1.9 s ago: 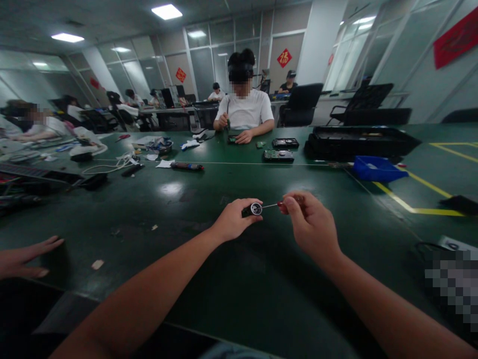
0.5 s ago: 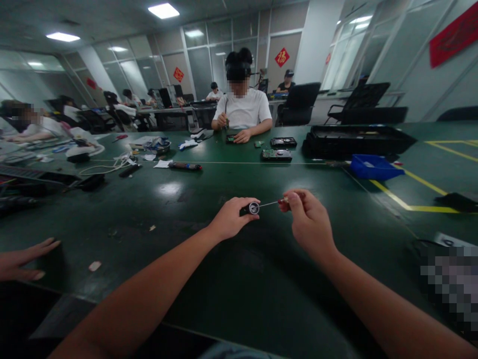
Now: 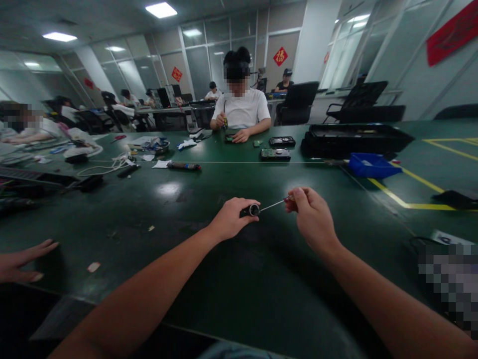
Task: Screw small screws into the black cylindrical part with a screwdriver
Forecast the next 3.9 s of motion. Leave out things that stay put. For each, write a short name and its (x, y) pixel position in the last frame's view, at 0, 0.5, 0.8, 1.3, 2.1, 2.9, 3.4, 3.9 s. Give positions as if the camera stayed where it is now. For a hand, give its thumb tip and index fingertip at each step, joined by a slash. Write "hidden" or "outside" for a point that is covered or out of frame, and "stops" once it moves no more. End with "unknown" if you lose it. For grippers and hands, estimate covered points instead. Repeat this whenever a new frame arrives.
black cylindrical part with silver rim: (249, 210) (249, 210) (249, 209) (243, 202) (246, 204) (251, 212) (252, 214) (245, 205)
small red-handled screwdriver: (285, 200) (285, 200) (284, 202) hidden hidden (272, 206) (270, 206) (283, 188)
small round metal insert: (255, 210) (255, 209) (258, 211) (270, 209) hidden (258, 211) (259, 213) (250, 203)
left hand: (258, 219)/(261, 205) (258, 217)/(259, 203) (258, 217)/(259, 203) (253, 206)/(253, 196) (256, 210)/(256, 198) (263, 221)/(266, 207) (263, 223)/(267, 210) (256, 212)/(257, 198)
right hand: (294, 187)/(288, 195) (295, 191)/(289, 195) (289, 193)/(285, 198) (292, 191)/(288, 189) (272, 213)/(274, 220) (261, 209)/(256, 210) (259, 209)/(264, 206) (276, 191)/(277, 200)

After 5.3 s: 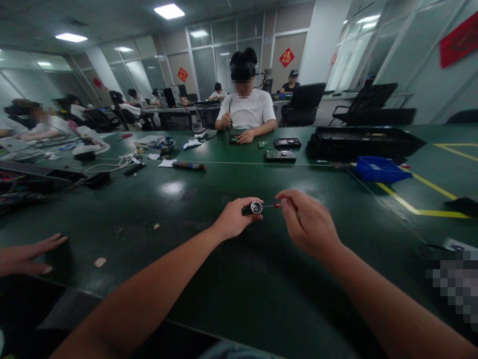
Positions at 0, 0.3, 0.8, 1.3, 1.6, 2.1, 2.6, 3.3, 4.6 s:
small red-handled screwdriver: (278, 205) (279, 204) (279, 204) (281, 199) (286, 198) (288, 200) (278, 211) hidden (275, 214)
small round metal insert: (257, 207) (257, 209) (259, 210) (256, 206) (255, 206) (257, 207) (260, 213) (268, 225) (262, 212)
left hand: (263, 217)/(263, 202) (263, 217)/(264, 203) (263, 219)/(264, 204) (260, 215)/(261, 201) (259, 213)/(261, 200) (260, 216)/(262, 202) (260, 221)/(264, 207) (259, 219)/(261, 206) (268, 226)/(272, 213)
right hand: (283, 201)/(276, 200) (285, 199)/(280, 190) (286, 197)/(280, 193) (289, 190)/(283, 192) (296, 188)/(291, 194) (282, 198)/(279, 199) (269, 211)/(269, 209) (274, 218)/(269, 214) (268, 213)/(261, 216)

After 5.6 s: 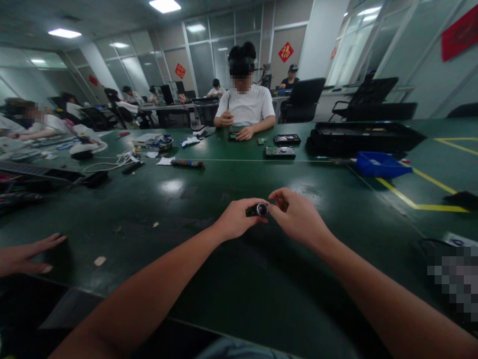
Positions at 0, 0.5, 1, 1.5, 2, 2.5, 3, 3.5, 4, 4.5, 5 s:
small red-handled screwdriver: (281, 201) (290, 194) (283, 199) (280, 204) (281, 205) (289, 197) (286, 198) (290, 199) (279, 200) (291, 195) (286, 196)
right hand: (272, 203)/(270, 199) (296, 181)/(288, 187) (287, 191)/(282, 194) (281, 206)/(277, 198) (286, 199)/(280, 193) (300, 185)/(293, 192) (296, 190)/(290, 191) (285, 199)/(285, 196) (285, 195)/(278, 194) (303, 183)/(295, 190) (293, 189)/(289, 192)

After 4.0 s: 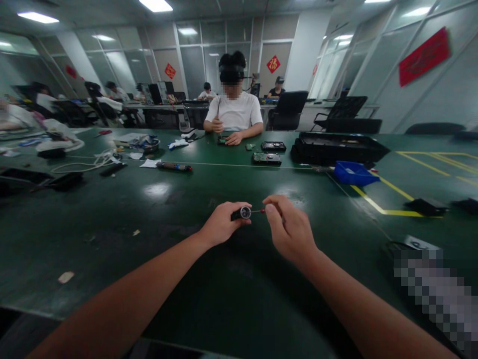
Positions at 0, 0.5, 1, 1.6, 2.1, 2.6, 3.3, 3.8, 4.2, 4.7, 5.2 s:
small red-handled screwdriver: (264, 210) (276, 204) (270, 206) (268, 213) (270, 207) (275, 204) (267, 212) (276, 205) (271, 205) (266, 212) (274, 205)
right hand: (269, 206)/(263, 204) (286, 192)/(279, 199) (277, 199)/(273, 201) (267, 215)/(264, 211) (277, 201)/(272, 200) (284, 194)/(278, 198) (270, 208)/(266, 208) (284, 193)/(279, 199) (278, 197)/(273, 199) (268, 209)/(265, 207) (283, 192)/(278, 200)

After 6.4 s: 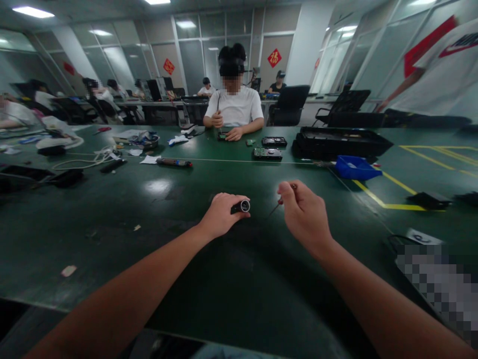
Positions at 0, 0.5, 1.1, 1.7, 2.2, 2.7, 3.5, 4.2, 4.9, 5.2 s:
small red-handled screwdriver: (282, 200) (274, 201) (274, 201) (275, 202) (276, 200) (274, 202) (271, 205) (266, 209) stops
small round metal insert: (246, 205) (247, 209) (248, 210) (249, 209) (254, 217) (253, 214) (252, 206) stops
left hand: (250, 214)/(250, 201) (251, 218)/(252, 205) (250, 220)/(252, 206) (250, 219)/(251, 205) (250, 219)/(251, 205) (248, 205)/(246, 194) (255, 218)/(256, 205) (256, 220)/(257, 207) (255, 222)/(256, 209) (256, 220)/(257, 206)
right hand: (283, 183)/(278, 195) (269, 197)/(266, 199) (271, 196)/(269, 199) (271, 196)/(270, 199) (270, 196)/(270, 199) (258, 215)/(257, 212) (259, 204)/(254, 202) (255, 205)/(252, 206) (253, 211)/(255, 206) (253, 209)/(257, 207)

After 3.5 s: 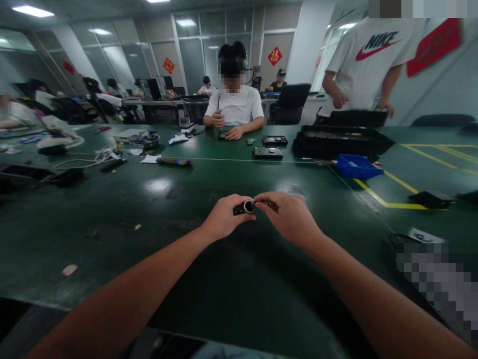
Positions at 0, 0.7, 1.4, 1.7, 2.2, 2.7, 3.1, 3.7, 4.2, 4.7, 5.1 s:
small red-handled screwdriver: (271, 204) (266, 208) (265, 206) (267, 204) (263, 206) (279, 198) (270, 193) (270, 201) (268, 208) (273, 196) (279, 194)
right hand: (259, 203)/(253, 201) (255, 204)/(251, 205) (253, 210)/(254, 205) (252, 209)/(257, 206) (252, 211)/(258, 207) (277, 183)/(274, 193) (276, 188)/(271, 188) (266, 200)/(267, 199) (273, 202)/(268, 206) (283, 188)/(274, 191) (292, 184)/(283, 189)

